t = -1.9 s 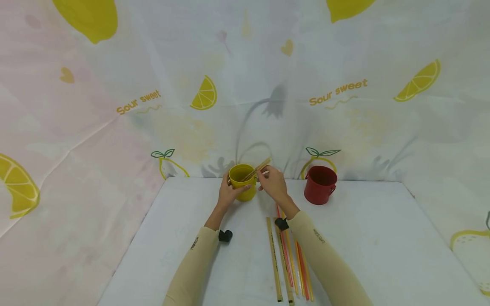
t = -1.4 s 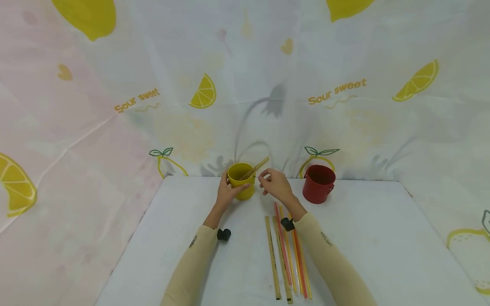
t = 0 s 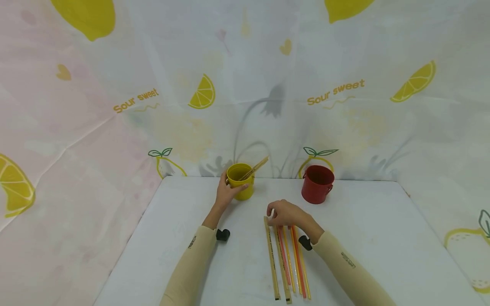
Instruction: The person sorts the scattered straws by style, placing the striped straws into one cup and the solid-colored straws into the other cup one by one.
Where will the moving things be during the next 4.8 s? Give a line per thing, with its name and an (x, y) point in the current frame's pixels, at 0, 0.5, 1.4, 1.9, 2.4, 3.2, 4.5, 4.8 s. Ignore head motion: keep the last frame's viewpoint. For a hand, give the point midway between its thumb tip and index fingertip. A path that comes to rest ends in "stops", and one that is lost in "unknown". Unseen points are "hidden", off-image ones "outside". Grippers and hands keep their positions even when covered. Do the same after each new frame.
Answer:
brown paper-wrapped straw: (281, 259) (281, 260) (283, 259) (285, 251) (282, 238) (270, 199) (260, 158) (259, 161)
right hand: (264, 222) (268, 228) (268, 228) (269, 222) (267, 205) (265, 171) (267, 146) (265, 149)

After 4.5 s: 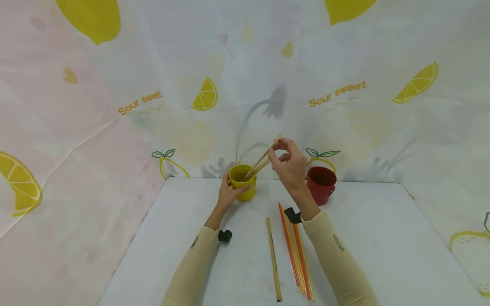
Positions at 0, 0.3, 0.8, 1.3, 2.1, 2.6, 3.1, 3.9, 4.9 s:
brown paper-wrapped straw: (261, 159) (260, 162) (257, 169) (253, 173) stops
right hand: (269, 147) (267, 150) (263, 158) (257, 167) (256, 174) (259, 179) (259, 192) (259, 217) (265, 232)

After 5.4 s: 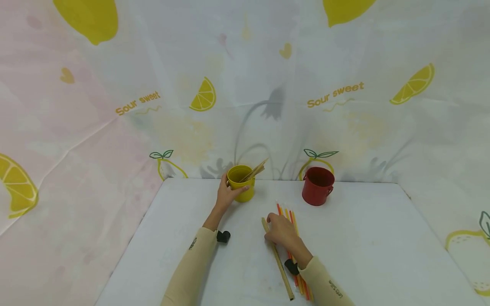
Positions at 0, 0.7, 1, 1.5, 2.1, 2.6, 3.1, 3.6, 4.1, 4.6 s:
brown paper-wrapped straw: (278, 258) (277, 238) (273, 220) (266, 195) (261, 166) (257, 167) (252, 173) stops
right hand: (263, 231) (263, 213) (263, 200) (262, 178) (263, 158) (258, 161) (254, 168) (250, 175) (249, 178) (256, 181)

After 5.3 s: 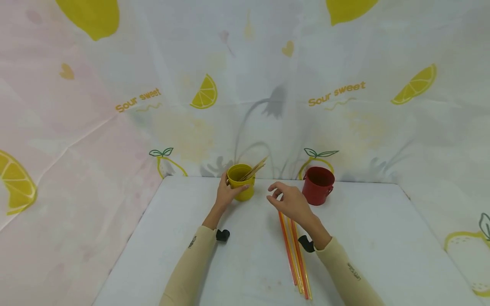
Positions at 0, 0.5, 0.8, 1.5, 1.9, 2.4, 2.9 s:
left hand: (235, 178) (235, 177) (235, 177) (235, 177) (234, 177) (228, 186) (246, 194)
right hand: (265, 196) (279, 213) (288, 223) (293, 234) stops

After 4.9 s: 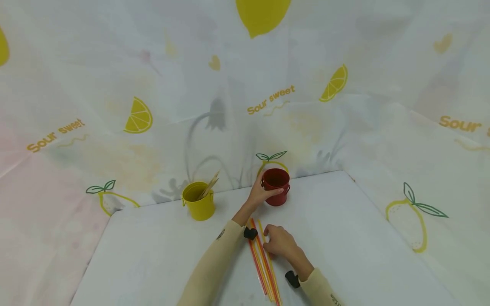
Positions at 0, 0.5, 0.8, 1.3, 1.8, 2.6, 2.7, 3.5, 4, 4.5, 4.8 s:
yellow plastic straw: (271, 264) (282, 264) (291, 243) (296, 211) (300, 167) (297, 165) (296, 167) (285, 184) stops
right hand: (260, 243) (269, 238) (279, 225) (290, 195) (302, 162) (298, 162) (295, 165) (281, 187) (273, 213) (260, 241) (257, 247)

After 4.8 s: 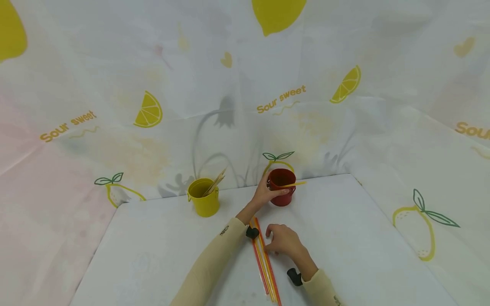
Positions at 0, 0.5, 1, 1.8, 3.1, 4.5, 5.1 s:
orange-red plastic straw: (269, 262) (276, 262) (285, 262) (296, 218) (297, 179) (289, 186) (289, 186)
right hand: (260, 246) (265, 247) (273, 248) (291, 213) (292, 179) (282, 187) (291, 194)

